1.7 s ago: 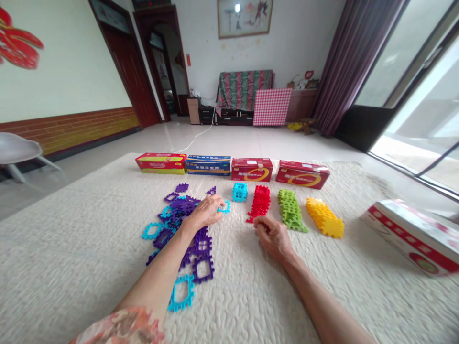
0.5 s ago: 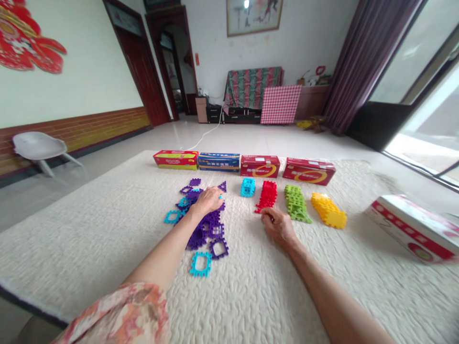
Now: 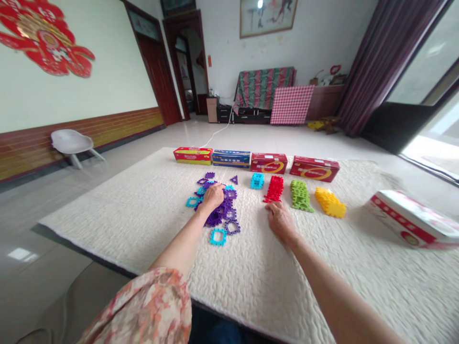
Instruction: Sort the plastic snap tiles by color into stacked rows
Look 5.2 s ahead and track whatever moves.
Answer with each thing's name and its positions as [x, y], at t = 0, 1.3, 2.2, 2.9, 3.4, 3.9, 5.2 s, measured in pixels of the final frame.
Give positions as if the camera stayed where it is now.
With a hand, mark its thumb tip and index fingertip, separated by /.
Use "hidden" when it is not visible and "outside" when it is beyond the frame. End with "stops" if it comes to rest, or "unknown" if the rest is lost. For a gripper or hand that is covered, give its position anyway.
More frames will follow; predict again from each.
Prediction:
solid cyan square tile: [209, 184] [209, 184] [212, 182] [253, 186] [252, 196] [250, 196] [255, 196]
left hand: [221, 191]/[226, 189] [219, 190]/[219, 194] [214, 184]/[210, 181] [245, 189]/[249, 186] [248, 194]/[251, 196] [245, 201]/[251, 194] [256, 201]/[253, 196]

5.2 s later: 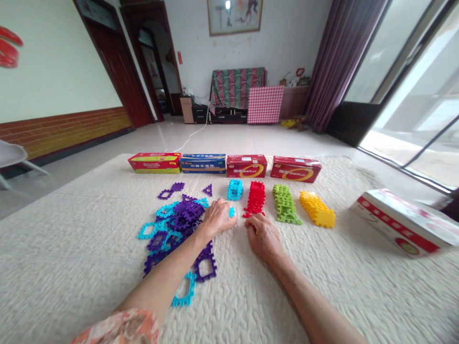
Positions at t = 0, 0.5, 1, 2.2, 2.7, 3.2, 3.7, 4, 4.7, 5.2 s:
solid cyan square tile: [232, 211] [238, 195] [236, 194] stops
cyan square snap tile: hidden hidden hidden [170, 209] [175, 204] [171, 207] [208, 206] [213, 216] stops
left hand: [233, 217]/[230, 210] [240, 202]/[238, 190] [239, 201]/[236, 190] [169, 201]/[171, 199] [172, 210]/[176, 201] [167, 204]/[173, 195] [199, 203]/[205, 193] [206, 205]/[210, 196] [167, 223]/[155, 223] [168, 225]/[165, 222]

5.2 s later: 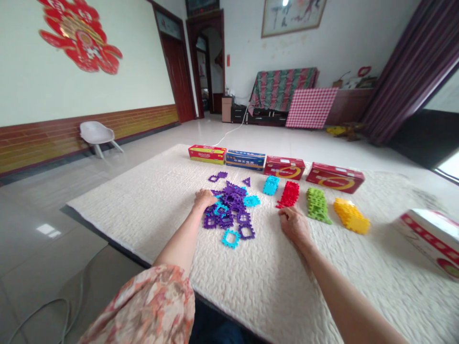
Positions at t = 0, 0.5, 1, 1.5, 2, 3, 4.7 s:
cyan square frame tile: hidden [215, 198] [216, 200] [213, 188] [262, 199] [265, 208] [265, 208]
left hand: [216, 200]/[213, 198] [217, 205]/[214, 196] [214, 207]/[215, 198] [212, 194]/[209, 192] [256, 204]/[257, 198] [214, 209]/[216, 208] [207, 211]/[211, 208]

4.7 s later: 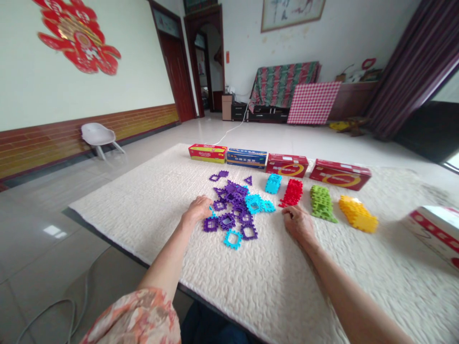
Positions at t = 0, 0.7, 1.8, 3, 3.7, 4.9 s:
cyan square frame tile: [232, 239] [232, 239] [232, 239] [232, 239] [232, 239] [213, 220]
cyan triangle tile: [212, 210] [209, 204] [258, 215] stops
left hand: [208, 211]/[212, 208] [205, 203]/[210, 200] [245, 191]/[250, 189] unknown
right hand: [288, 212]/[282, 213] [288, 212]/[282, 213] [290, 212]/[283, 211] [289, 211]/[282, 210] [272, 225]/[266, 221] [220, 231]/[217, 223]

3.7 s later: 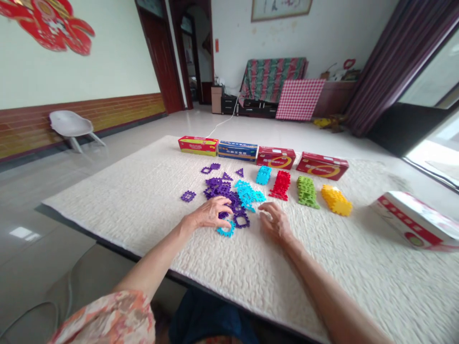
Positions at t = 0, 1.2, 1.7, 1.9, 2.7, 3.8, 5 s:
cyan square frame tile: [226, 227] [207, 211] [249, 189] [251, 183] [243, 202] stops
left hand: [229, 226]/[232, 215] [206, 220]/[210, 209] [245, 197]/[246, 187] [251, 191]/[250, 185] [244, 194]/[245, 189] [244, 186]/[240, 191] [242, 186]/[239, 190]
right hand: [263, 213]/[258, 210] [214, 221]/[211, 213] [256, 200]/[256, 192] [254, 201]/[256, 190] [254, 203]/[255, 191] [257, 206]/[249, 194] [257, 202]/[257, 191]

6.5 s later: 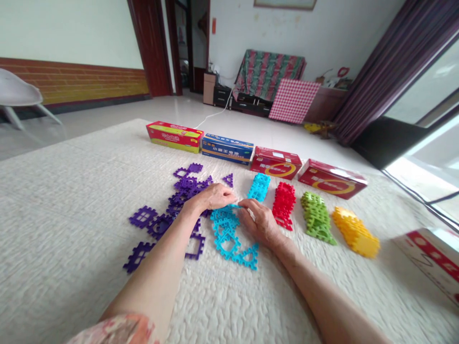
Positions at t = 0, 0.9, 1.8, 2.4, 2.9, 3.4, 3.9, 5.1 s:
cyan square snap tile: [232, 210] [254, 196] [256, 195] [256, 195] [256, 195] hidden hidden hidden
solid cyan square tile: hidden hidden [227, 216] [236, 220] [243, 216] [246, 210] [252, 201] [256, 202]
cyan openwork snap tile: hidden hidden [219, 212] [221, 207] [222, 207] [222, 206] [222, 206] [241, 196]
left hand: [234, 198]/[232, 206] [237, 194]/[240, 191] [218, 207]/[222, 204] [215, 199]/[220, 201] [216, 200]/[221, 201] [216, 200]/[221, 202] [216, 200]/[221, 202] [239, 197]/[243, 193]
right hand: [242, 210]/[237, 207] [252, 206]/[252, 190] [239, 217]/[238, 218] [244, 213]/[241, 214] [242, 219]/[239, 211] [245, 217]/[244, 205] [250, 208]/[250, 195] [247, 202]/[249, 187]

